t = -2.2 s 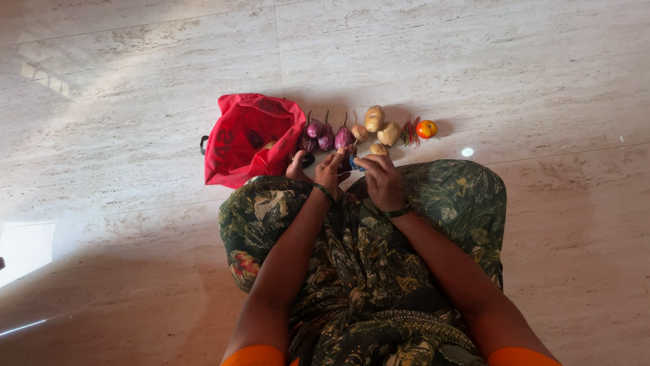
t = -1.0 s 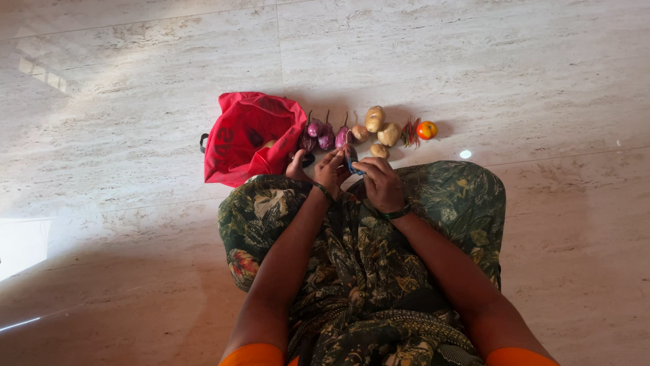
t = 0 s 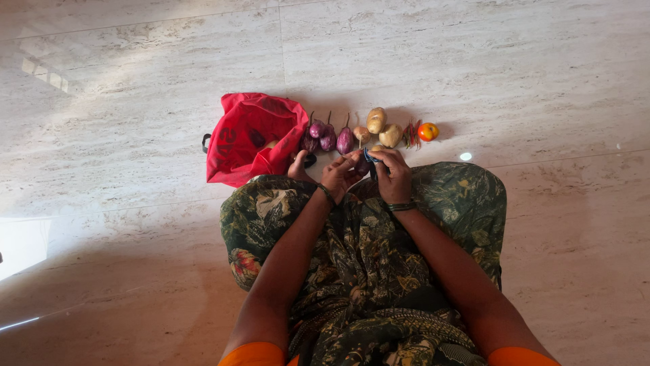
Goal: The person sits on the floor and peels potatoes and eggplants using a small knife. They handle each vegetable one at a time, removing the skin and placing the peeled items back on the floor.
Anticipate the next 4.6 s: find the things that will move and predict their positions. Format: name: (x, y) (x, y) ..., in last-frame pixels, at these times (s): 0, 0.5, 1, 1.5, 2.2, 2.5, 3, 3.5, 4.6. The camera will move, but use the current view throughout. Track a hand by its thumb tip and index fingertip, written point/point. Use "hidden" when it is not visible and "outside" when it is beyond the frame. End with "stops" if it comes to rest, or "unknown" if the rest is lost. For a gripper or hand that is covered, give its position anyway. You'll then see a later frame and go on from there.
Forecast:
small dark purple eggplant: (362, 163) (349, 157) (364, 166) (351, 155) (350, 155) (365, 164) (353, 156) (353, 156) (362, 165)
small blue peeler knife: (371, 165) (359, 167) (370, 162) (355, 175) (355, 174) (370, 158) (369, 162) (357, 170) (369, 162)
left hand: (353, 158)/(358, 153) (341, 153)/(340, 146) (360, 162)/(362, 157) (343, 152)/(349, 151) (342, 150)/(349, 151) (357, 157)/(364, 158) (343, 155)/(349, 151) (346, 152)/(350, 148) (358, 158)/(363, 157)
right hand: (379, 161)/(372, 150) (370, 169)/(361, 161) (377, 161)/(370, 151) (365, 174)/(355, 165) (366, 172)/(355, 163) (379, 160)/(371, 147) (377, 160)/(369, 150) (367, 170)/(356, 162) (376, 163)/(367, 152)

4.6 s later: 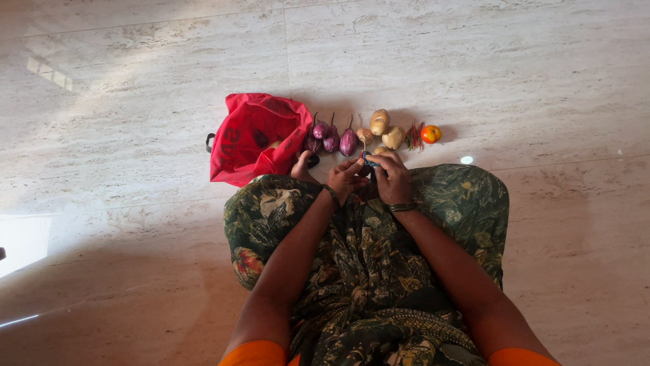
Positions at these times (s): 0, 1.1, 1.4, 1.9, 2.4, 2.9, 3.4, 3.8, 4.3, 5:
small dark purple eggplant: (364, 168) (354, 156) (369, 166) (356, 156) (356, 158) (359, 160) (366, 167) (353, 157) stops
small blue peeler knife: (371, 165) (369, 165) (374, 161) (371, 164) (363, 169) (365, 169) (372, 164) (365, 165) (363, 168) (361, 176)
left hand: (360, 161)/(364, 160) (345, 153)/(350, 150) (363, 161)/(367, 158) (348, 156)/(352, 151) (349, 155)/(353, 149) (354, 158)/(359, 152) (361, 160)/(365, 156) (345, 154)/(349, 152) (351, 156)/(357, 154) (351, 154)/(355, 153)
right hand: (378, 165)/(369, 155) (377, 164)/(368, 156) (380, 161)/(374, 151) (379, 163)/(370, 153) (373, 169)/(363, 161) (374, 171)/(364, 162) (379, 164)/(371, 153) (375, 169)/(367, 159) (371, 171)/(361, 162) (370, 175)/(360, 167)

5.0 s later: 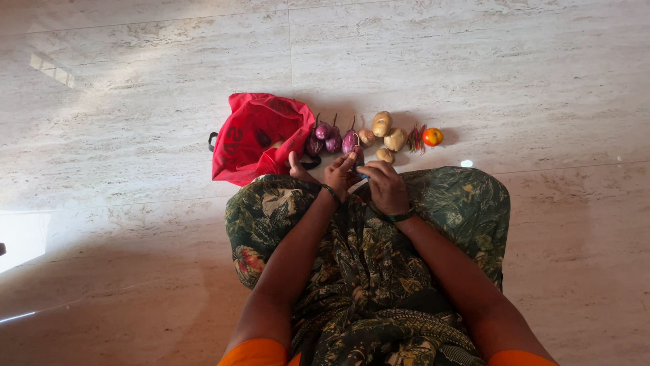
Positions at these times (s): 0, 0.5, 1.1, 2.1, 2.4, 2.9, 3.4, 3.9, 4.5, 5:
small dark purple eggplant: (357, 159) (367, 167) (369, 168) (362, 164) (358, 161) (359, 163) (364, 172) (366, 170) (361, 162) (355, 161)
small blue peeler knife: (362, 176) (374, 165) (375, 163) (369, 168) (363, 173) (364, 172) (371, 170) (373, 169) (374, 167) (360, 180)
left hand: (351, 154)/(355, 154) (361, 158)/(365, 161) (363, 160)/(367, 157) (357, 159)/(361, 155) (354, 156)/(357, 154) (354, 159)/(359, 157) (360, 164)/(364, 163) (360, 166)/(365, 162) (352, 161)/(357, 156) (349, 157)/(350, 153)
right hand: (370, 176)/(361, 167) (380, 164)/(373, 154) (382, 163)/(375, 153) (377, 171)/(368, 160) (373, 173)/(364, 165) (374, 173)/(364, 164) (376, 169)/(370, 160) (380, 168)/(373, 158) (381, 166)/(374, 156) (368, 176)/(359, 170)

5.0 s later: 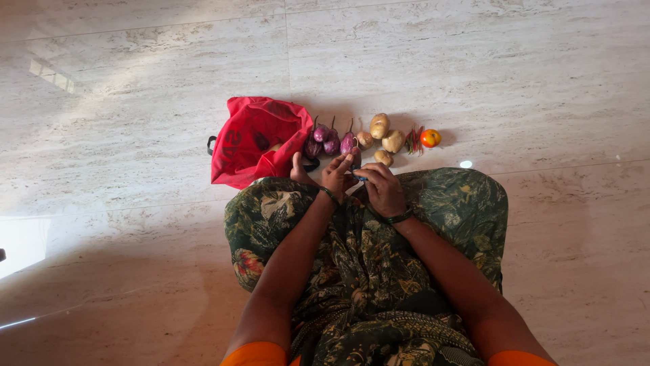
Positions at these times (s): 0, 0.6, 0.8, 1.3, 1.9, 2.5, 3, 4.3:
small dark purple eggplant: (354, 161) (359, 161) (357, 159) (360, 165) (368, 170) (360, 161) (357, 162) (364, 170)
small blue peeler knife: (360, 180) (364, 174) (361, 176) (367, 170) (373, 167) (377, 164) (363, 172) (372, 169)
left hand: (348, 157)/(350, 152) (353, 160)/(355, 158) (349, 158)/(350, 155) (357, 162)/(361, 160) (361, 164)/(364, 164) (354, 157)/(356, 159) (351, 158)/(354, 154) (362, 162)/(364, 157)
right hand: (367, 176)/(358, 170) (371, 174)/(363, 166) (369, 175)/(362, 168) (374, 172)/(367, 163) (379, 167)/(373, 158) (381, 163)/(377, 154) (369, 173)/(361, 165) (376, 169)/(370, 158)

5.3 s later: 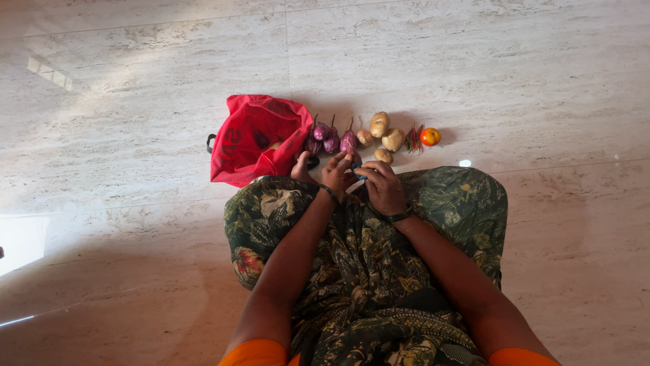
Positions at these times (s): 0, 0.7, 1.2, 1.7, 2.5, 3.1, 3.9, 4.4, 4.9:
small dark purple eggplant: (354, 161) (361, 161) (368, 168) (358, 159) (363, 162) (357, 158) (359, 161) (354, 161) (365, 166)
small blue peeler knife: (360, 177) (369, 168) (374, 164) (372, 166) (376, 165) (364, 169) (371, 165) (357, 181) (371, 167)
left hand: (347, 156)/(349, 151) (359, 162)/(358, 156) (361, 164)/(365, 160) (350, 158)/(354, 155) (354, 160)/(358, 158) (350, 157)/(351, 152) (350, 158)/(356, 156) (347, 155)/(352, 151) (359, 161)/(364, 160)
right hand: (366, 176)/(358, 168) (375, 168)/(369, 160) (380, 164)/(374, 155) (379, 166)/(373, 157) (382, 165)/(375, 155) (373, 172)/(365, 163) (378, 167)/(371, 158) (365, 179)/(356, 172) (376, 169)/(369, 160)

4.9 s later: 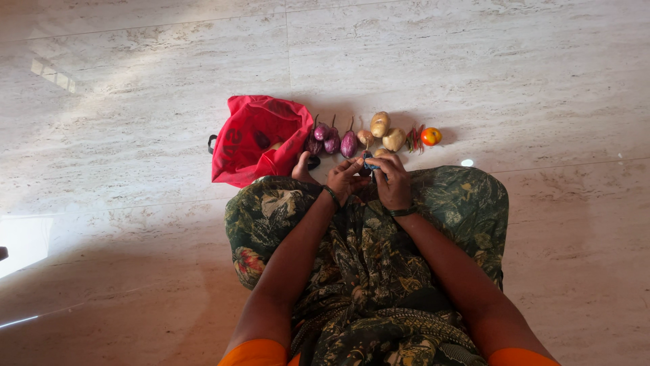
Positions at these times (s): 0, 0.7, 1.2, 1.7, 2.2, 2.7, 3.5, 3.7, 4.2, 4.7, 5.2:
small dark purple eggplant: (365, 166) (364, 168) (342, 155) (338, 138) (340, 142) (333, 169) (339, 169) (339, 160) (340, 134) stops
left hand: (359, 160)/(364, 159) (359, 160)/(364, 161) (347, 149)/(338, 152) (342, 140)/(326, 129) (337, 135)/(331, 132) (278, 146)/(258, 149) (345, 179)/(345, 174) (349, 168)/(344, 153) (347, 139)/(332, 134) (262, 143)/(256, 147) (287, 161)/(278, 160)

